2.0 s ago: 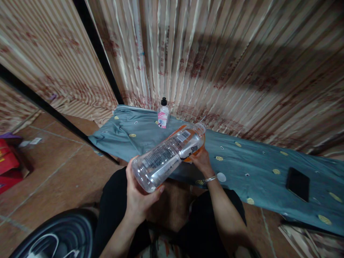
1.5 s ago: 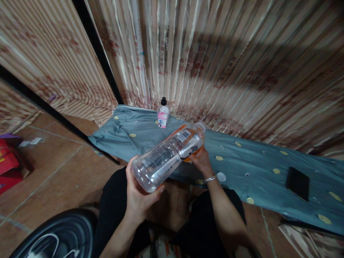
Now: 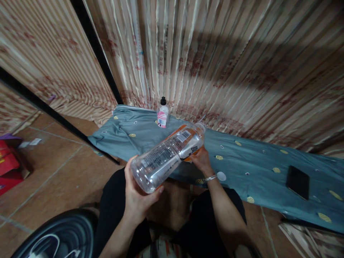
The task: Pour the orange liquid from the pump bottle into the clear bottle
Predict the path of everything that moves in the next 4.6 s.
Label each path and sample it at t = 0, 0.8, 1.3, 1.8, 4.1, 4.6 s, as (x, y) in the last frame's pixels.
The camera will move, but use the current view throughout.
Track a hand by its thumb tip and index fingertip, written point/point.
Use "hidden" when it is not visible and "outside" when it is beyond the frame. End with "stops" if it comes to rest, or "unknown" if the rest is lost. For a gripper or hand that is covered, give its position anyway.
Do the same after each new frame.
left hand: (164, 182)/(139, 158) (162, 183)/(138, 159) (162, 183)/(140, 161) (162, 185)/(139, 163) (164, 189)/(139, 161) (166, 190)/(139, 161)

